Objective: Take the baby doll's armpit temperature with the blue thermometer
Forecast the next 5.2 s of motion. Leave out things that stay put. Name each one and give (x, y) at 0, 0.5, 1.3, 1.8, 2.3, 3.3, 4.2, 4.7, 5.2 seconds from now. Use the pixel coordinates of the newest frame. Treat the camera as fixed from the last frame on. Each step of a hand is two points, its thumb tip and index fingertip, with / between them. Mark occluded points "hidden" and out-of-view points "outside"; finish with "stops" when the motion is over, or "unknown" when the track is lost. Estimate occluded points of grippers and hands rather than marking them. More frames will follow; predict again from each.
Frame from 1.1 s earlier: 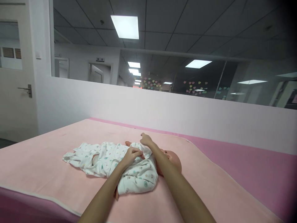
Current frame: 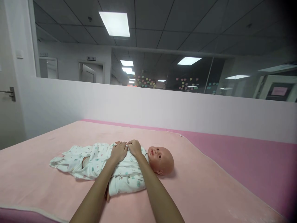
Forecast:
left hand: (127, 146)/(127, 145) (127, 148)/(125, 149) stops
right hand: (130, 145)/(126, 146) (129, 145)/(127, 145) (167, 145)/(163, 146) (165, 149)/(164, 152) (164, 151)/(158, 149) (165, 148)/(160, 145) (164, 150)/(159, 149) (164, 148)/(160, 147) (163, 149)/(161, 151)

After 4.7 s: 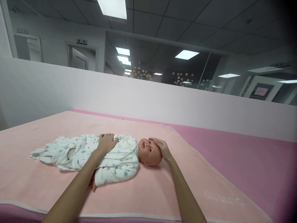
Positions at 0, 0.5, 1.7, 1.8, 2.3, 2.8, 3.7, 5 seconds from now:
left hand: (118, 138)/(114, 141) (117, 138)/(114, 141) (117, 138)/(114, 141) (117, 138)/(114, 141) (117, 138)/(114, 141) (117, 137)/(114, 140) (117, 138)/(114, 141) (119, 137)/(117, 128)

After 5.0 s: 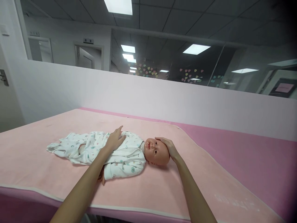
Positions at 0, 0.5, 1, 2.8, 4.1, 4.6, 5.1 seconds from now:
blue-ended thermometer: hidden hidden hidden (137, 136) hidden (159, 172) (159, 172)
left hand: (126, 135)/(124, 127) (131, 136)/(134, 138) (132, 137)/(134, 139) (124, 135)/(125, 134) (137, 141)/(140, 143) stops
right hand: (161, 139)/(156, 139) (165, 139)/(163, 135) (138, 143)/(134, 143) unknown

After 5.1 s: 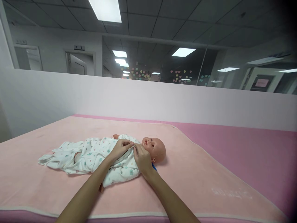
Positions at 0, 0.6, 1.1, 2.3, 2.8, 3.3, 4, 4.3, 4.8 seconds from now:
left hand: (134, 144)/(136, 144) (132, 146)/(136, 144) (130, 146)/(136, 143) (130, 142)/(131, 139) (125, 150)/(127, 146) (125, 147)/(127, 140) (127, 151)/(129, 139) (126, 150)/(126, 136) (125, 149)/(127, 137)
right hand: (136, 148)/(133, 146) (136, 148)/(133, 144) (136, 148)/(132, 143) (137, 149)/(132, 143) (128, 151)/(127, 148) (128, 149)/(128, 152) (129, 150)/(128, 152) stops

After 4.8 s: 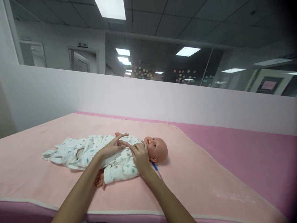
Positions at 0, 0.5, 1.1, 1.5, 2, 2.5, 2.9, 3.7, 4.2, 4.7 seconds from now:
left hand: (127, 147)/(129, 135) (126, 147)/(132, 139) (120, 145)/(122, 145) (115, 149)/(116, 148) (114, 143)/(116, 141) (114, 151)/(118, 140) (114, 146)/(117, 139) (114, 146)/(117, 139) (114, 150)/(118, 142) (114, 149)/(116, 142)
right hand: (133, 147)/(129, 149) (128, 149)/(128, 148) (130, 149)/(129, 151) (120, 149)/(117, 147) (116, 147)/(115, 148) (117, 146)/(114, 146) (117, 148)/(113, 148) (117, 148)/(113, 149) (117, 147)/(113, 146) (117, 147)/(113, 146)

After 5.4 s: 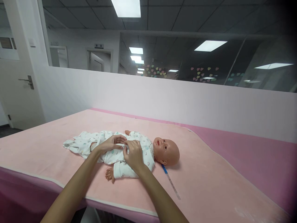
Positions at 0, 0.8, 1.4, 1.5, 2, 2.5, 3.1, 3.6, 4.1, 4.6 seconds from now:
blue-ended thermometer: (170, 181) (170, 181) (170, 181) (170, 181) (170, 181) (170, 181) (170, 181) (171, 180) (135, 142) (136, 139)
left hand: (124, 149)/(128, 140) (124, 147)/(128, 138) (123, 146)/(128, 136) (124, 145)/(128, 136) (124, 144)/(128, 136) (123, 143)/(127, 136) (121, 143)/(120, 137) (120, 137)/(121, 139) (124, 144)/(123, 137) (122, 139)/(125, 136)
right hand: (126, 147)/(123, 144) (128, 145)/(125, 146) (126, 146)/(124, 142) (125, 147)/(123, 141) (125, 148)/(121, 141) (124, 146)/(123, 142) (137, 146)/(136, 143) (176, 184)/(175, 189) (144, 142)/(140, 144) (147, 137)/(147, 138)

